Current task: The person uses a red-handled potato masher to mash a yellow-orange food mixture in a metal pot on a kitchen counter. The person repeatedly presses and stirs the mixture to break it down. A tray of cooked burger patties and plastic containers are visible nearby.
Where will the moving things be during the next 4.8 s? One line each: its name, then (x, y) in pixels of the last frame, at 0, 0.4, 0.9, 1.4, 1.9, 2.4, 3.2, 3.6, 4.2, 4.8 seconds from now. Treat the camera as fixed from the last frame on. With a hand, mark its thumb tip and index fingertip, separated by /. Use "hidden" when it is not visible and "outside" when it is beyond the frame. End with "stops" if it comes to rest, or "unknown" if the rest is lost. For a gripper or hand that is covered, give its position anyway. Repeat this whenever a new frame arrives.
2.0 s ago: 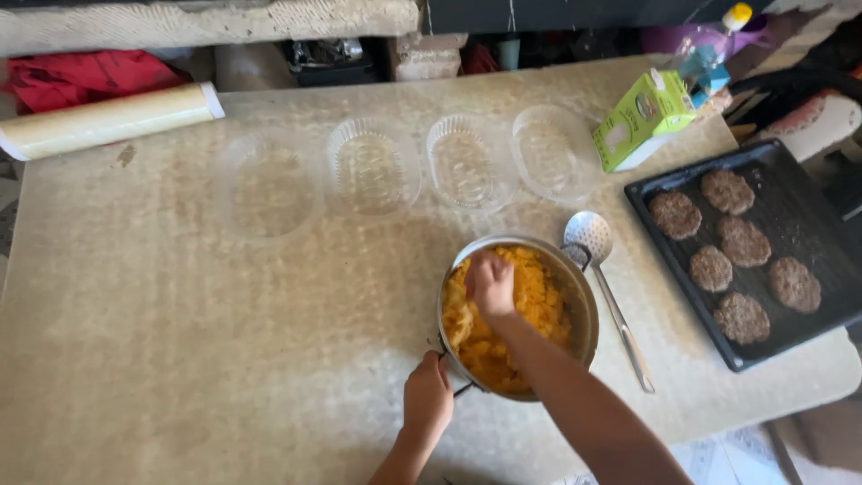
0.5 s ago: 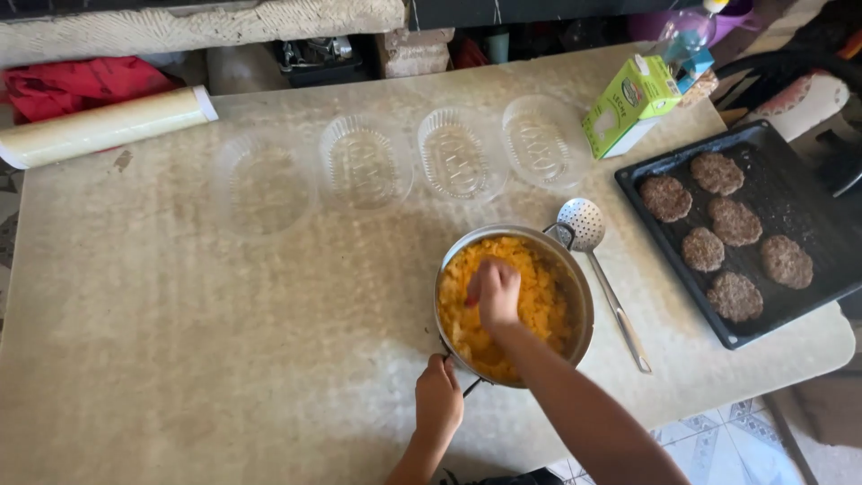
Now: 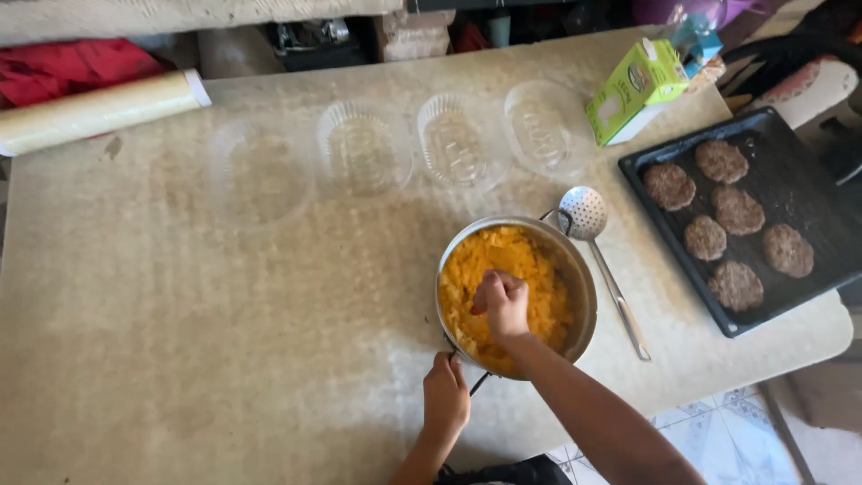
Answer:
red-handled potato masher: (480, 307) (481, 306) (479, 318) (488, 311) (482, 318) (482, 299) (498, 293) (517, 299) (491, 290) (516, 310)
metal pot of orange mash: (516, 298) (515, 292) (516, 306) (518, 301) (520, 312) (524, 308) (531, 306) (535, 299) (535, 293) (543, 304)
left hand: (454, 360)/(458, 363) (465, 365)/(467, 370) (483, 380)/(488, 388) (493, 388)/(496, 397) (537, 398)/(538, 410) (471, 436)/(481, 452) (445, 243)/(440, 264) (439, 249)/(443, 269) (434, 256)/(437, 279) (437, 269)/(440, 296)
right hand: (488, 277)/(492, 306) (495, 275)/(490, 307) (486, 278)/(482, 308) (500, 285)/(499, 306) (493, 286)/(494, 316) (485, 268)/(485, 297) (511, 262)/(509, 291) (542, 265)/(551, 295) (489, 267)/(486, 291) (534, 275)/(528, 297)

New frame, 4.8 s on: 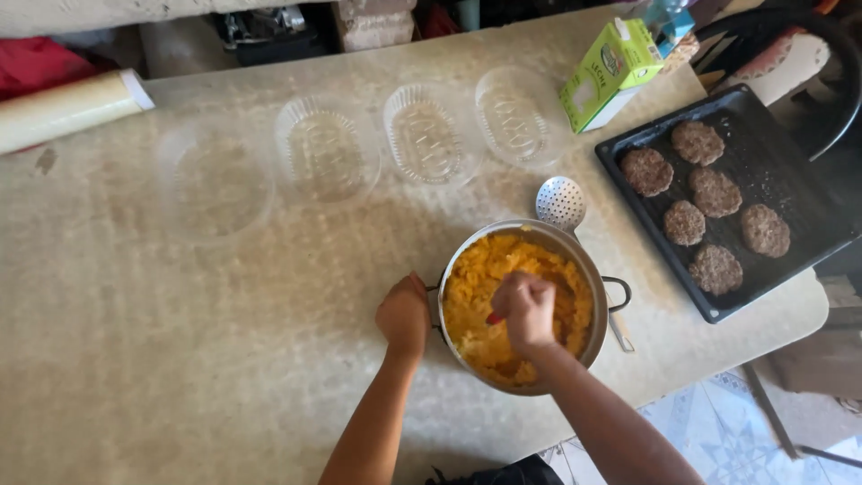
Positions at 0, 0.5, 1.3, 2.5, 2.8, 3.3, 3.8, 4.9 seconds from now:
red-handled potato masher: (494, 318) (497, 318) (515, 337) (488, 339) (478, 309) (483, 326) (482, 327) (488, 300)
metal pot of orange mash: (523, 307) (529, 319) (533, 316) (524, 314) (522, 313) (526, 308) (526, 312) (521, 286)
left hand: (411, 274)/(415, 302) (416, 293)/(420, 319) (473, 413)/(481, 412) (490, 403)/(488, 411) (493, 407)/(489, 409) (492, 406)/(491, 409) (540, 475)/(533, 430) (434, 246)/(425, 270)
right hand: (512, 279)/(506, 303) (519, 276)/(511, 310) (542, 300)/(555, 330) (489, 318)/(503, 337) (486, 286)/(486, 311) (488, 309)/(495, 327) (481, 303)/(497, 327) (497, 277)/(496, 304)

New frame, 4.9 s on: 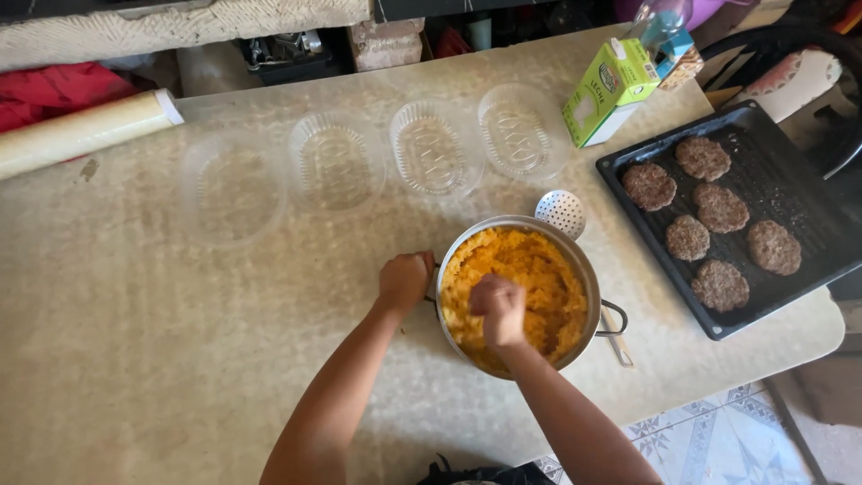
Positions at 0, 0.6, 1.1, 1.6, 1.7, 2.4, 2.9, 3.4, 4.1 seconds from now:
red-handled potato masher: (480, 309) (494, 313) (505, 309) (498, 296) (477, 280) (497, 309) (504, 313) (489, 327) (526, 339)
left hand: (433, 257)/(425, 280) (419, 273)/(419, 294) (416, 278)/(418, 300) (416, 286)/(418, 311) (417, 286)/(418, 310) (421, 286)/(424, 310) (426, 291)/(429, 317) (428, 298)/(430, 324) (433, 320)/(432, 339)
right hand: (488, 286)/(487, 312) (498, 280)/(495, 309) (510, 271)/(511, 294) (508, 255)/(504, 283) (489, 251)/(486, 278) (503, 271)/(501, 295) (517, 275)/(518, 298) (493, 306)/(494, 327) (550, 353)/(559, 356)

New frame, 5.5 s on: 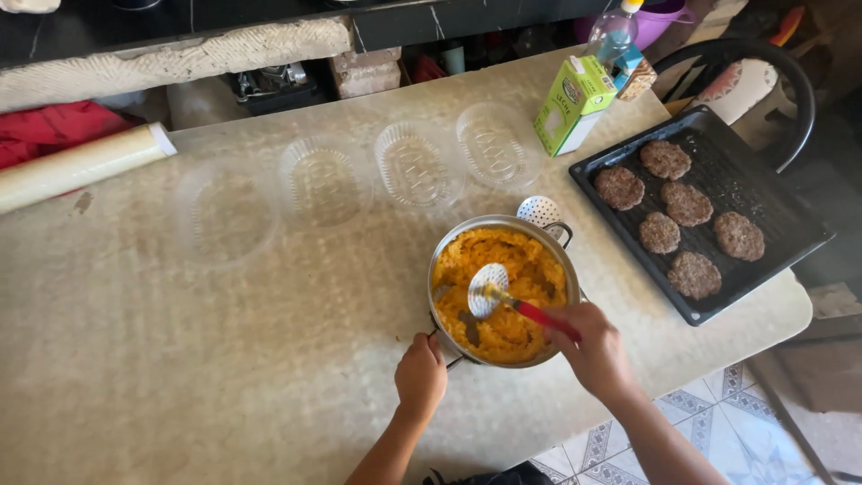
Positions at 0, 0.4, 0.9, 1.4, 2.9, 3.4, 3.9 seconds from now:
red-handled potato masher: (519, 306) (478, 282) (454, 287) (457, 288) (461, 252) (463, 301) (469, 268)
left hand: (433, 339)/(432, 350) (447, 355)/(451, 358) (446, 367)/(455, 364) (467, 382)/(461, 380) unknown
right hand: (551, 329)/(548, 305) (509, 223)/(502, 246) (456, 266)/(464, 282) (459, 275)/(469, 292) (455, 239)/(454, 254) (453, 293)/(464, 305) (470, 255)/(469, 269)

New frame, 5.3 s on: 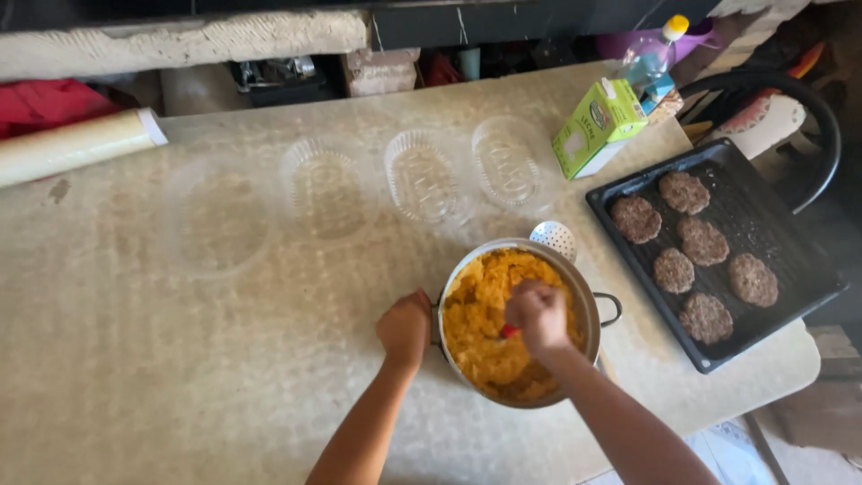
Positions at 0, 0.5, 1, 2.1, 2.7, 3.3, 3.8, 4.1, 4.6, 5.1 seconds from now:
red-handled potato masher: (508, 330) (499, 329) (499, 351) (487, 300) (530, 325) (535, 311) (531, 320) (471, 335) (490, 300) (521, 291)
left hand: (419, 286)/(419, 312) (417, 294)/(419, 321) (417, 306)/(418, 335) (443, 292)/(444, 296) (429, 270)/(424, 271) (422, 312)/(429, 308) (420, 321)/(427, 314) (419, 316)/(426, 314) (419, 323)/(427, 318) (430, 354)/(432, 345)
right hand: (514, 294)/(515, 313) (510, 303)/(510, 321) (509, 329)/(510, 348) (494, 283)/(494, 303) (560, 278)/(568, 299) (555, 262)/(555, 279) (546, 284)/(553, 304) (472, 307)/(474, 323) (503, 269)/(502, 292) (538, 260)/(545, 276)

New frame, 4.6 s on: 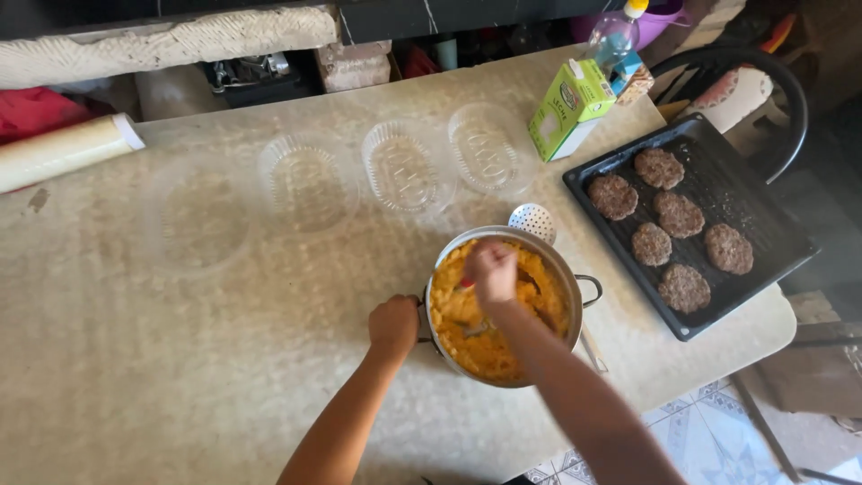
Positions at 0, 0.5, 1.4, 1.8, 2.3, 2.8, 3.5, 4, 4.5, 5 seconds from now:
red-handled potato masher: (469, 283) (499, 272) (489, 299) (490, 318) (444, 336) (465, 293) (468, 322) (468, 297) (482, 275) (538, 325)
metal pot of orange mash: (504, 306) (502, 309) (505, 315) (502, 328) (506, 325) (503, 308) (507, 311) (510, 318) (518, 318) (519, 323)
left hand: (405, 312)/(413, 307) (417, 341)/(420, 332) (484, 419)/(475, 421) (454, 266)/(439, 275) (425, 289)/(419, 308) (427, 308)/(421, 329) (439, 329)/(426, 358) (462, 372)/(463, 388) (460, 368)/(461, 387) (455, 358)/(451, 377)
right hand: (479, 252)/(480, 275) (513, 242)/(520, 256) (482, 290)/(497, 301) (484, 306)/(489, 321) (438, 308)/(443, 317) (471, 267)/(471, 279) (464, 299)/(478, 313) (475, 280)/(472, 286) (482, 259)/(492, 271) (588, 303)/(592, 320)

